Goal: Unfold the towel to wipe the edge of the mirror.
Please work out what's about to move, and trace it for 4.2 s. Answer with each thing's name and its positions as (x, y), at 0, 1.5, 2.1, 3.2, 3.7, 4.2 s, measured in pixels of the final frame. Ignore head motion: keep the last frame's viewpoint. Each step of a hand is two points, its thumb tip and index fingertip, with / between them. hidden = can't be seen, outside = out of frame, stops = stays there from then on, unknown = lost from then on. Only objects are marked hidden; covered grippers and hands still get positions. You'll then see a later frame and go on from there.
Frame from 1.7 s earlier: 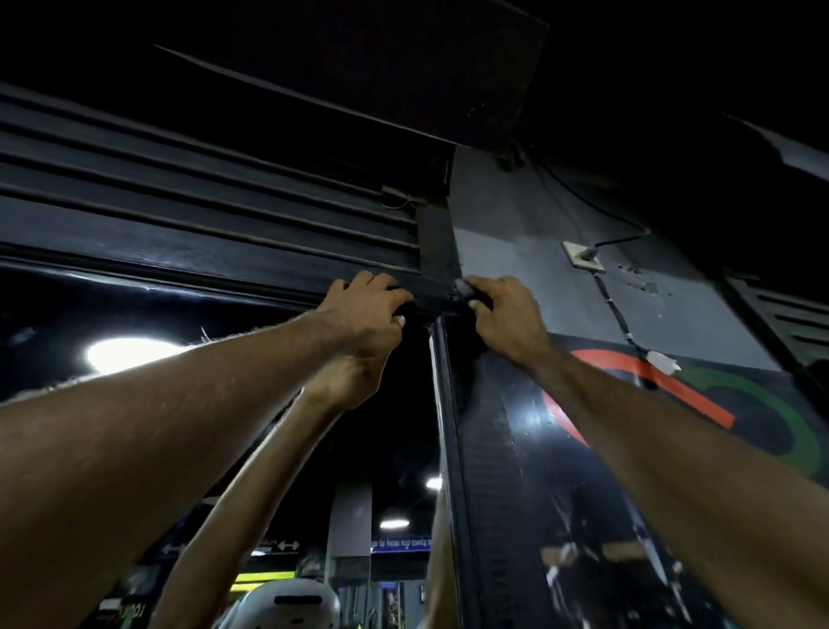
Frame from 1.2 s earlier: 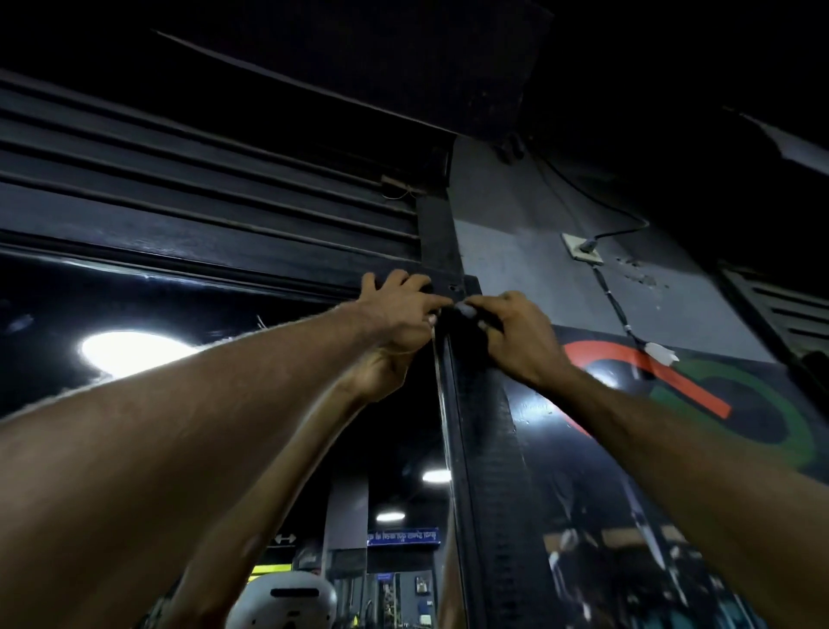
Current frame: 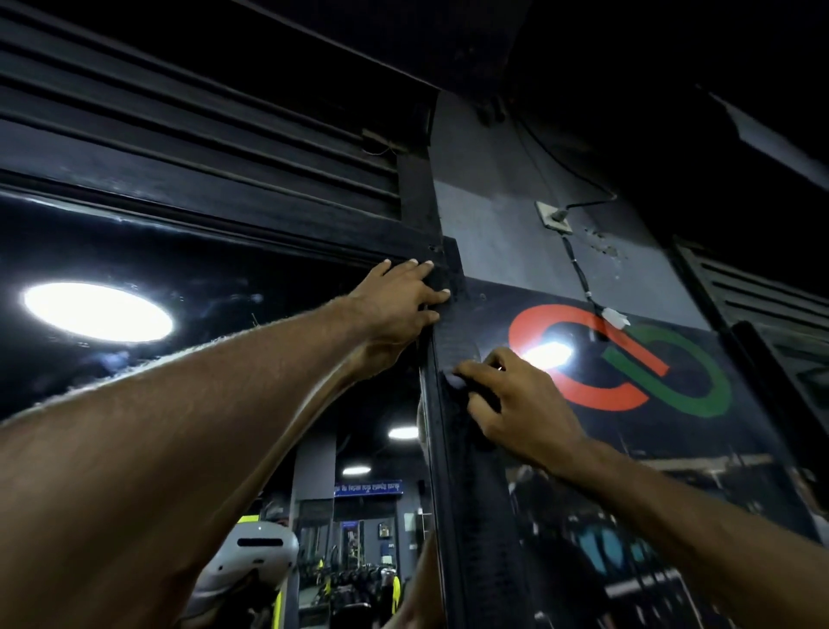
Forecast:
small blue-grey towel: (460, 381) (451, 536) (466, 576) outside outside outside
left hand: (438, 313)/(449, 288) (455, 444)/(472, 404) (458, 488)/(479, 437) outside/(504, 610) outside outside
right hand: (470, 392)/(454, 372) (481, 554)/(454, 516) (482, 612)/(455, 547) outside outside outside

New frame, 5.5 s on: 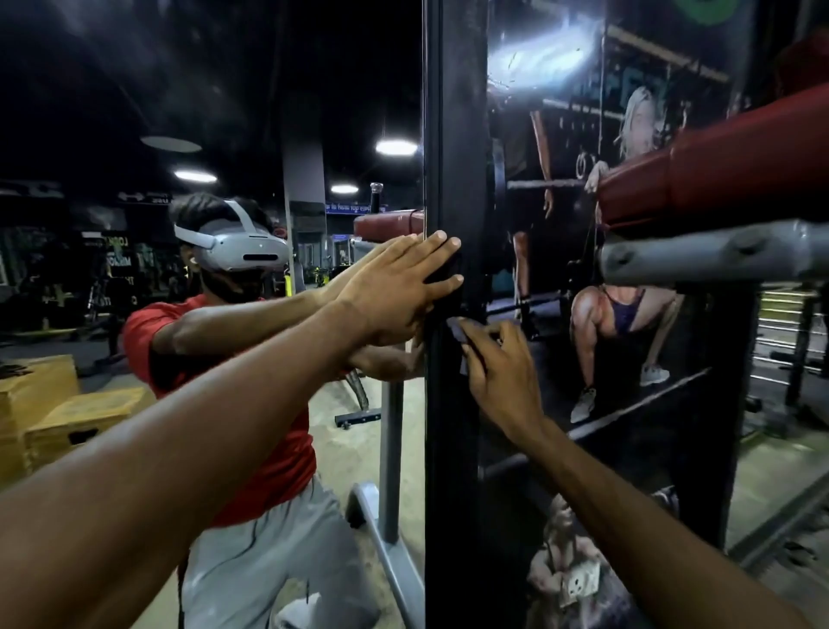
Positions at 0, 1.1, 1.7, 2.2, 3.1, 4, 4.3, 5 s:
small blue-grey towel: (462, 337) (451, 472) (444, 554) (461, 577) (459, 628) outside outside outside
left hand: (430, 303)/(464, 268) (431, 433)/(462, 404) (429, 480)/(459, 450) (427, 524)/(456, 493) (425, 606)/(452, 565) outside/(449, 608) outside outside
right hand: (471, 351)/(463, 319) (460, 490)/(450, 462) (440, 581)/(434, 533) (471, 593)/(458, 568) outside/(458, 612) outside outside outside

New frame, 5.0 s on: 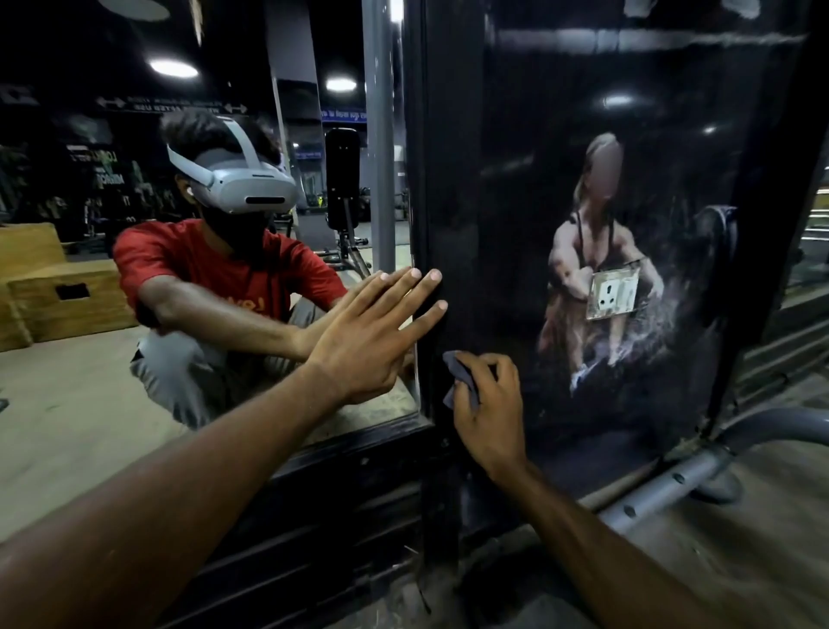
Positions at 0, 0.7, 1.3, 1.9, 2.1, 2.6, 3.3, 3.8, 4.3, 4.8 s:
small blue-grey towel: (460, 374) (454, 440) (432, 494) hidden hidden hidden hidden hidden hidden hidden
left hand: (405, 346)/(435, 298) (398, 431)/(423, 385) (333, 487)/(340, 462) unknown
right hand: (465, 383)/(456, 350) (467, 463)/(455, 437) (433, 470)/(434, 445) unknown

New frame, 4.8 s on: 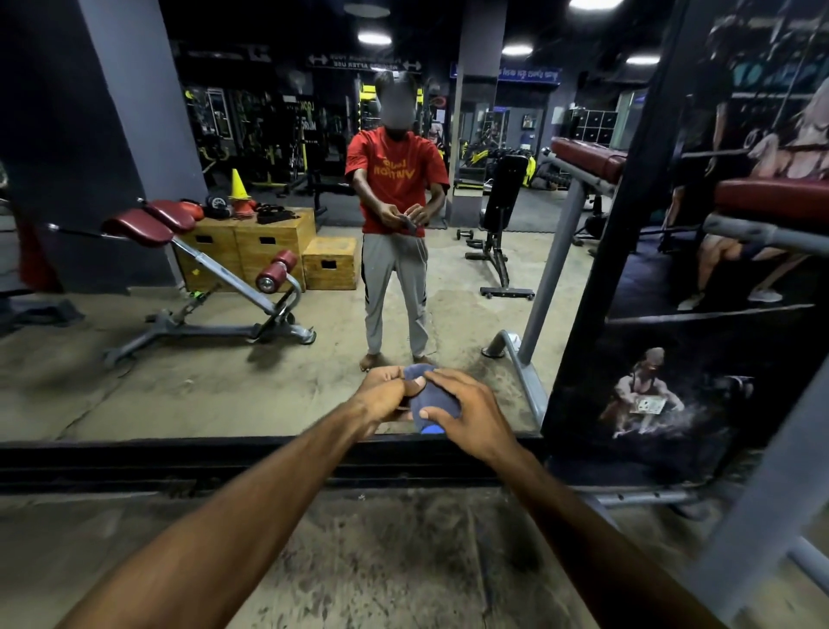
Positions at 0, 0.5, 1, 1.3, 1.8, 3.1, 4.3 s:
small blue-grey towel: (430, 399) (468, 384) (614, 277) (630, 136) outside outside outside
left hand: (421, 385)/(425, 386) (414, 386)/(415, 381) (534, 281)/(531, 271) (559, 146)/(555, 138) outside outside outside
right hand: (425, 414)/(428, 377) (461, 392)/(464, 365) (614, 287)/(612, 261) (624, 148)/(631, 120) outside outside outside

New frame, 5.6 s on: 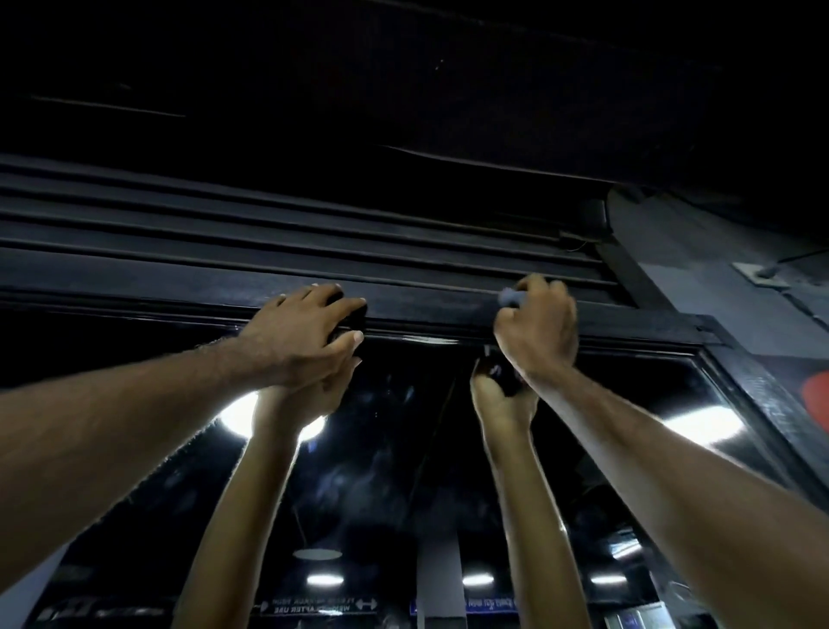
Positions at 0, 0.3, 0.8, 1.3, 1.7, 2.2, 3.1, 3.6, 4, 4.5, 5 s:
small blue-grey towel: (510, 302) (417, 305) (402, 291) (364, 268) (286, 290) (224, 274) (70, 279) (26, 272) outside outside outside
left hand: (360, 331)/(362, 293) (333, 335)/(340, 294) (263, 325)/(279, 288) (219, 320)/(237, 283) (164, 318)/(192, 278) (138, 318)/(162, 278) outside outside outside outside outside
right hand: (515, 309)/(511, 296) (424, 302)/(419, 290) (412, 298)/(402, 278) (369, 275)/(364, 260) (302, 297)/(293, 278) (229, 279)/(226, 265) (65, 277)/(76, 261) (31, 273)/(27, 259) outside outside outside

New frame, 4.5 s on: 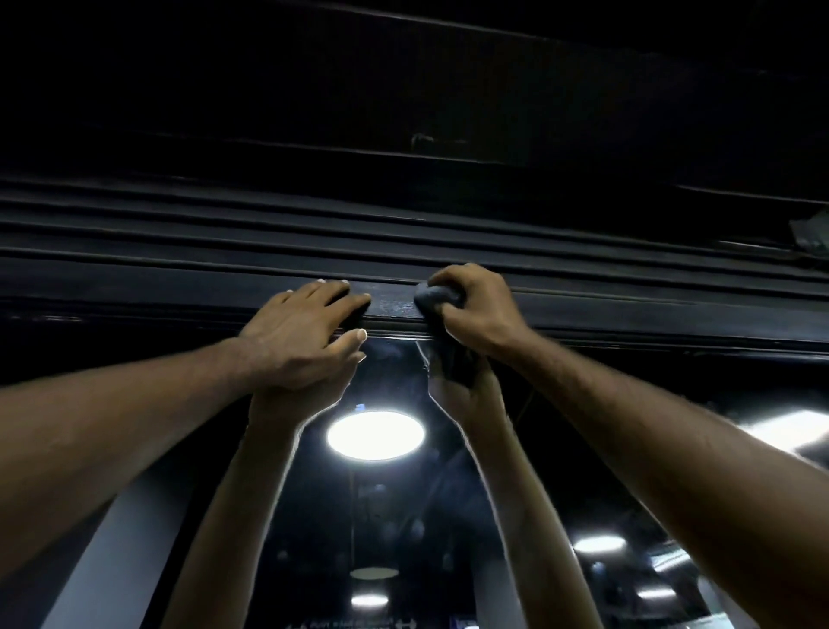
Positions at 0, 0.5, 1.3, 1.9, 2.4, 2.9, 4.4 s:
small blue-grey towel: (437, 301) (406, 302) (366, 294) (274, 282) (209, 286) (128, 275) outside
left hand: (362, 331)/(365, 290) (306, 335)/(324, 292) (207, 326)/(237, 285) (188, 312)/(211, 275) (84, 313)/(116, 273) outside/(33, 261) outside
right hand: (442, 305)/(430, 291) (406, 306)/(408, 290) (363, 302)/(368, 291) (272, 287)/(270, 269) (201, 289)/(214, 273) (127, 273)/(137, 260) outside

